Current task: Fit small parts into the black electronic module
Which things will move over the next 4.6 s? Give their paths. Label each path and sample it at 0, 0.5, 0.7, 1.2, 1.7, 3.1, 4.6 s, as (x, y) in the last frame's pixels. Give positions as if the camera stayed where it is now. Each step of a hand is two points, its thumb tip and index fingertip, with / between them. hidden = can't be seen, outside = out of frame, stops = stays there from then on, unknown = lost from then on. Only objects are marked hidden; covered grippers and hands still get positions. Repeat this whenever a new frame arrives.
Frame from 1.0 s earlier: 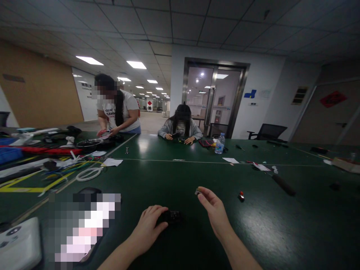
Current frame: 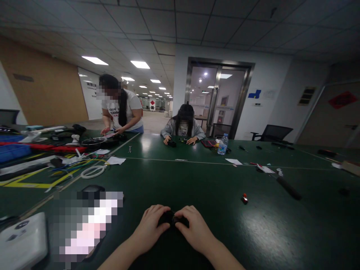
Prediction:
right hand: (178, 224)/(173, 220) (179, 224)/(172, 219) (179, 225)/(174, 219) (179, 226)/(173, 220) (179, 224)/(174, 218) (179, 219)/(175, 213) (175, 227)/(175, 211)

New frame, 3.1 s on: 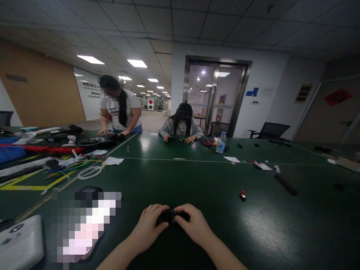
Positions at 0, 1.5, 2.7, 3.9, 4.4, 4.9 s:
right hand: (177, 218)/(174, 212) (174, 225)/(173, 210) (177, 221)/(174, 206) stops

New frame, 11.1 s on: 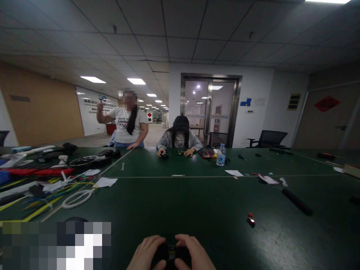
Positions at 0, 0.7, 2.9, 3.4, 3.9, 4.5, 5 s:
small metallic component: (172, 254) (173, 256) (173, 260) (174, 259) (175, 256) (199, 223) (210, 216)
left hand: (161, 263)/(167, 243) (162, 266)/(169, 244) (165, 269)/(169, 252) outside/(169, 251) outside/(169, 252) (163, 269)/(170, 250) (163, 269)/(170, 248)
right hand: (181, 267)/(174, 240) (182, 269)/(178, 242) outside/(172, 258) outside/(171, 259) (179, 261)/(174, 252) (201, 226)/(199, 217) (211, 219)/(211, 208)

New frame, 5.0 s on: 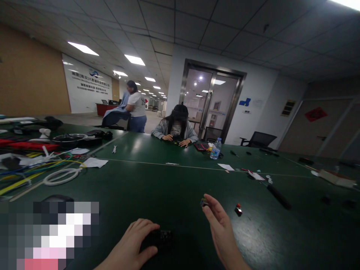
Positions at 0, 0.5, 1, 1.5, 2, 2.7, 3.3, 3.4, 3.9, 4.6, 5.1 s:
small metallic component: (204, 203) (206, 202) (206, 201) (204, 204) (201, 205) (183, 220) (166, 238) (166, 239) stops
right hand: (205, 206)/(205, 196) (208, 205)/(206, 197) (208, 204)/(206, 197) (208, 205)/(205, 198) (204, 207)/(202, 201) (185, 224)/(183, 216) (168, 246)/(165, 237) (168, 247)/(164, 238) (168, 253)/(162, 242) (170, 254)/(162, 237) (171, 254)/(165, 231)

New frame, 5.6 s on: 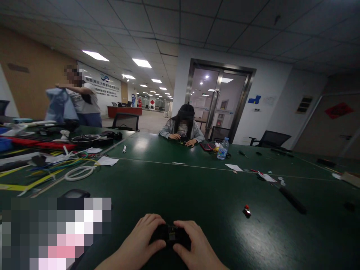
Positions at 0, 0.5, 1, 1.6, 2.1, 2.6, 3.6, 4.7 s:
right hand: (179, 251)/(174, 225) (179, 248)/(174, 226) (178, 244)/(174, 225) (178, 246)/(174, 227) (178, 244)/(173, 228) (178, 244)/(173, 228) (176, 244)/(170, 233) (176, 247)/(171, 237)

